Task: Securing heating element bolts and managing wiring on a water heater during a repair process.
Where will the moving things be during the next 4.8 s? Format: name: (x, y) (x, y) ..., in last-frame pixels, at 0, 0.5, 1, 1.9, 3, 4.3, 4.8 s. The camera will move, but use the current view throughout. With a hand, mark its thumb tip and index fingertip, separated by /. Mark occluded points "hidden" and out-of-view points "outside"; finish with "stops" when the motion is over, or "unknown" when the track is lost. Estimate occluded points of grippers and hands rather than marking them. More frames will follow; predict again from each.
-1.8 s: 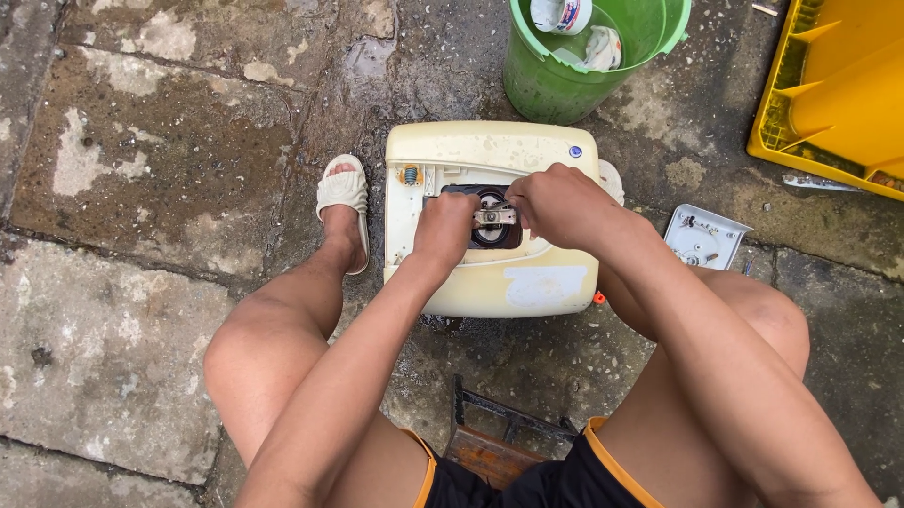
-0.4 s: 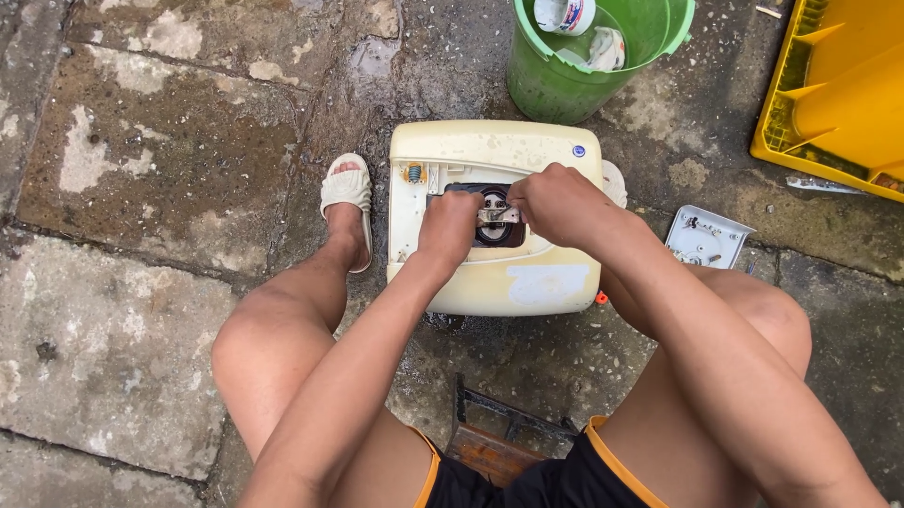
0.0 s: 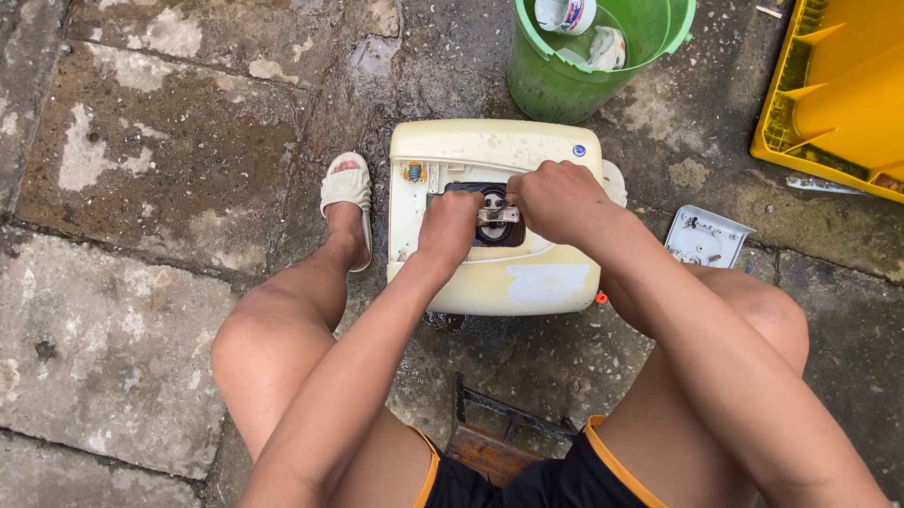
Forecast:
right hand: (525, 197)/(528, 205) (528, 195)/(536, 216) (520, 199)/(520, 214) (528, 198)/(531, 225) (524, 201)/(519, 206) (512, 204)/(528, 197) (507, 204)/(529, 206)

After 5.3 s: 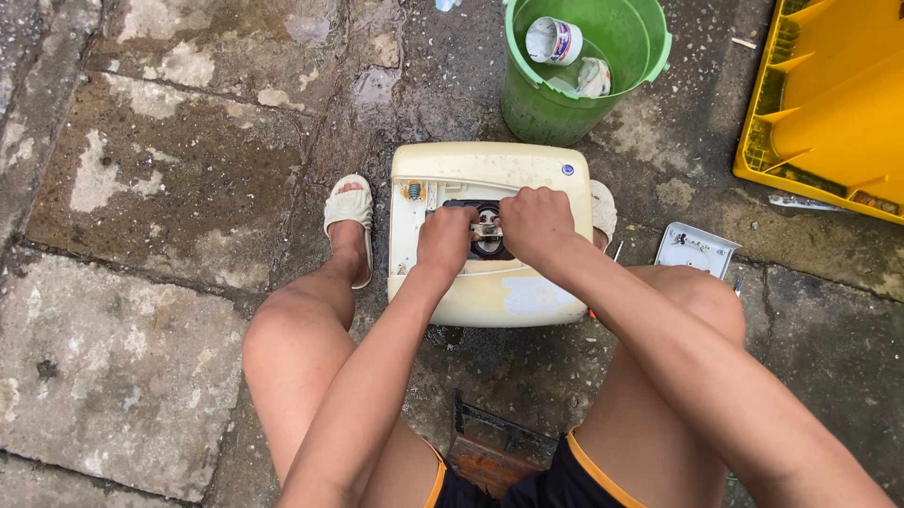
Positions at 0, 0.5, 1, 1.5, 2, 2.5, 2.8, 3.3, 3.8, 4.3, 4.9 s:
blue and orange screwdriver: (612, 262) (612, 262) (612, 262) (682, 226) (893, 140) (596, 128) (556, 117) (510, 138) (541, 165) (559, 201) (520, 167)
left hand: (471, 236)/(474, 224) (497, 220)/(497, 227) (501, 227)/(495, 231) (499, 227)/(500, 224) (495, 223)/(485, 233) (492, 227)/(481, 234) (492, 227)/(480, 235) (490, 227)/(478, 234) (492, 229)/(491, 236) (489, 234)/(497, 231) (489, 228)/(476, 236)
right hand: (508, 211)/(519, 222) (510, 216)/(517, 198) (683, 320)/(687, 316) (590, 292)/(611, 287) (684, 282)/(690, 272) (616, 118)/(592, 120) (588, 98)/(558, 108) (521, 131)/(504, 144) (516, 222)/(531, 177) (515, 232)/(549, 214) (516, 192)/(499, 202)

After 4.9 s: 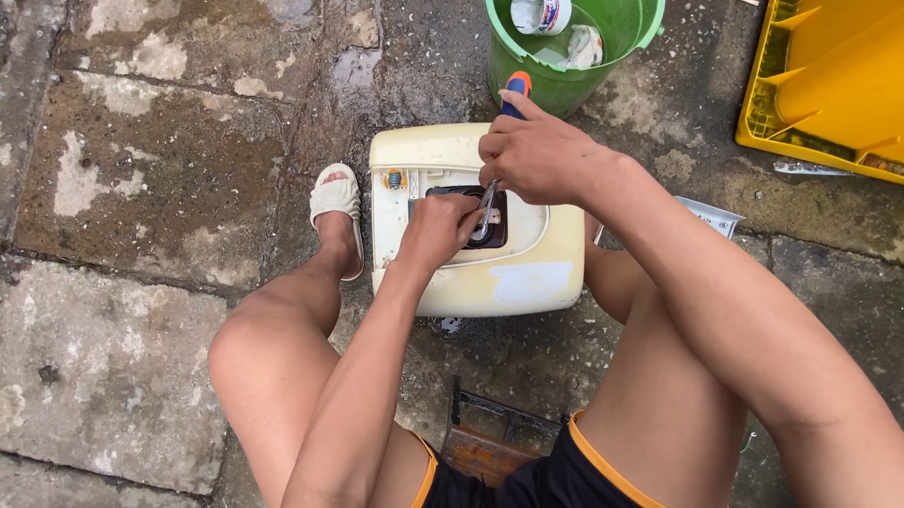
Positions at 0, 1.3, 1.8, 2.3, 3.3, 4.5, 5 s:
blue and orange screwdriver: (503, 148) (502, 148) (533, 187) (517, 153) (532, 188) (505, 149) (535, 176)
left hand: (479, 213)/(466, 222) (485, 213)/(481, 216) stops
right hand: (505, 174)/(488, 185) (499, 185)/(508, 189) (497, 209)/(509, 206) (497, 193)/(512, 193) (499, 205)/(503, 204) (495, 190)/(506, 193) (498, 201)/(510, 202)

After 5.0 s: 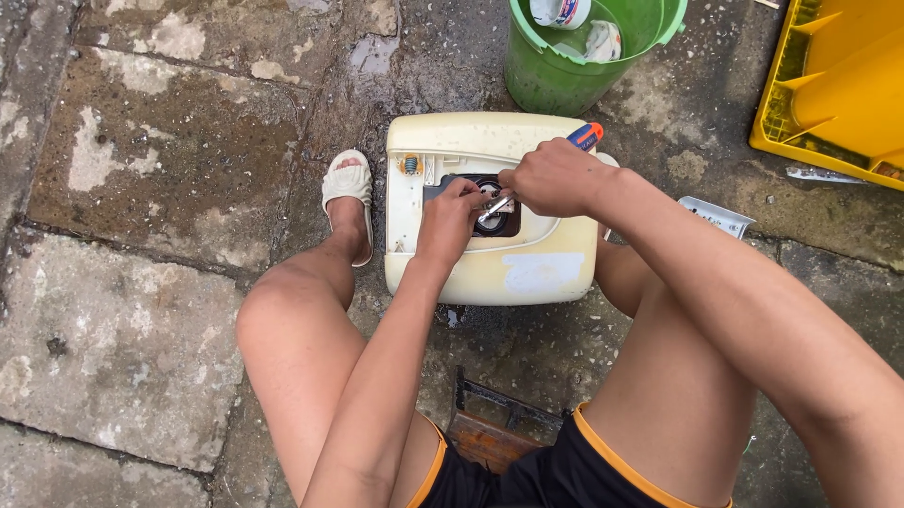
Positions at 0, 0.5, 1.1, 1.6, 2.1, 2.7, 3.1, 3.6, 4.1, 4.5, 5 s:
blue and orange screwdriver: (549, 167) (544, 136) (507, 135) (527, 146) (551, 174) (550, 185) (539, 150) (521, 144) (525, 148) (530, 147) (541, 152)
right hand: (513, 189)/(524, 190) (517, 182)/(531, 177) (502, 187)/(509, 185) (498, 172)/(511, 175) (515, 174)/(524, 182) (512, 202)/(520, 197) (517, 186)/(525, 191) (501, 186)/(518, 187) (484, 183)/(510, 185) (489, 177)/(506, 180) (492, 173)/(510, 176)

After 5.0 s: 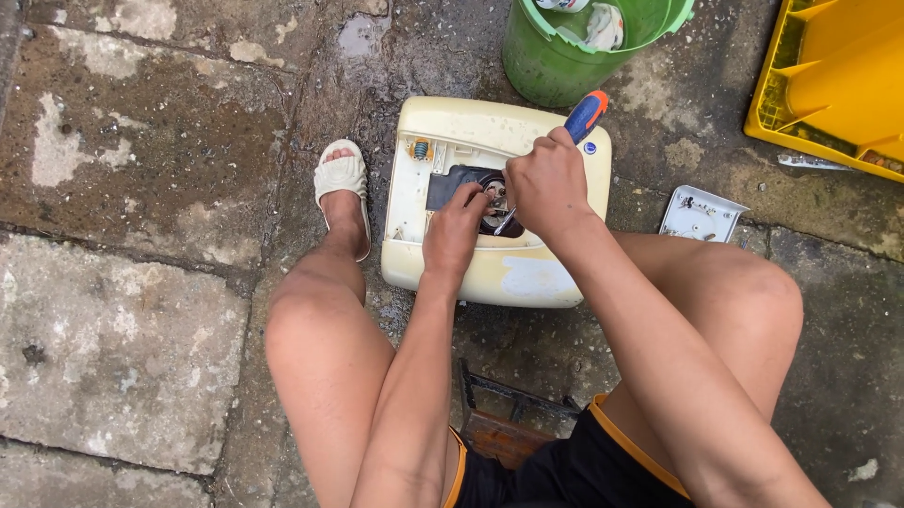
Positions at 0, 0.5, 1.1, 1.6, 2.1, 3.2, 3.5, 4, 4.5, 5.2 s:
blue and orange screwdriver: (557, 152) (566, 177) (561, 151) (531, 136) (547, 143) (714, 141) (730, 178) (688, 172) (603, 226) (612, 212)
small silver wrench: (499, 196) (493, 206) (505, 199) (493, 189) (483, 184) (646, 134) (654, 146) (658, 96) (559, 195) (576, 175)
left hand: (493, 208)/(494, 198) (492, 207)/(493, 196) (493, 209)/(492, 198) (493, 209)/(489, 202) (492, 208)/(490, 200) (483, 212)/(479, 178) (468, 216)/(472, 183) (474, 219)/(468, 192) stops
right hand: (506, 174)/(523, 177) (511, 178)/(532, 190) (519, 201)/(538, 189) (493, 192)/(533, 182) (494, 173)/(524, 182) (667, 117)/(680, 162) (668, 163)/(679, 179) (661, 146)/(642, 133) (566, 221)/(556, 212) (588, 204)/(575, 197)

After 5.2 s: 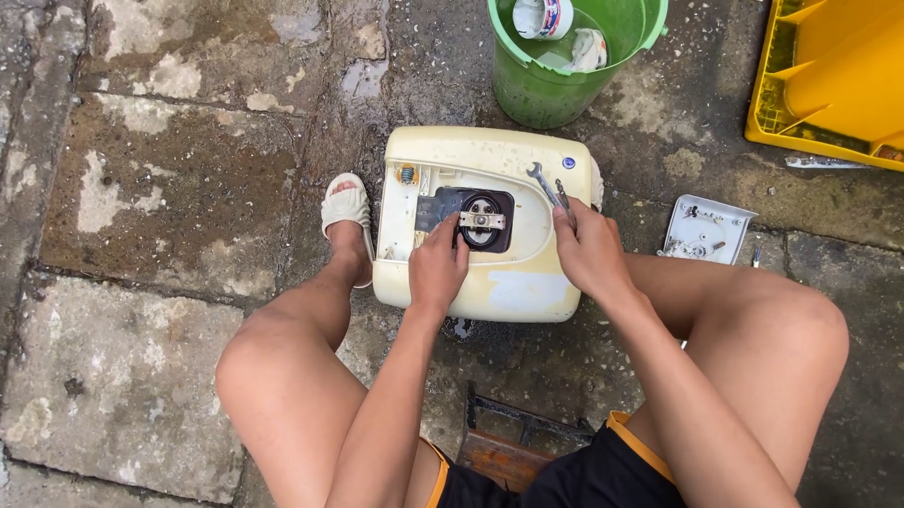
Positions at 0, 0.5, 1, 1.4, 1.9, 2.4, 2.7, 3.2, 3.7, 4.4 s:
blue and orange screwdriver: (572, 220) (885, 195) (751, 283) (705, 313) (713, 300) (713, 300) (713, 300) hidden hidden hidden
small silver wrench: (547, 189) (813, 138) (736, 244) (706, 286) (700, 274) (700, 274) (700, 274) hidden hidden hidden
white cable with colored wire ends: hidden hidden (707, 315) (707, 315) (688, 327) (705, 353) (876, 367) outside (585, 10) (563, 18)
left hand: (460, 240)/(458, 218) (537, 293)/(524, 227) (535, 321)/(559, 256) (564, 293)/(565, 232) (564, 293)/(561, 234) (563, 295)/(563, 232) (541, 302)/(566, 235) (533, 163)/(541, 126) (454, 109)/(482, 97) outside
right hand: (564, 217)/(553, 211) (845, 154)/(826, 152) (613, 227)/(594, 221) (697, 311)/(697, 302) (691, 328)/(697, 323) (709, 370)/(708, 369) (877, 386)/(877, 384) outside (509, 106)/(511, 84) outside

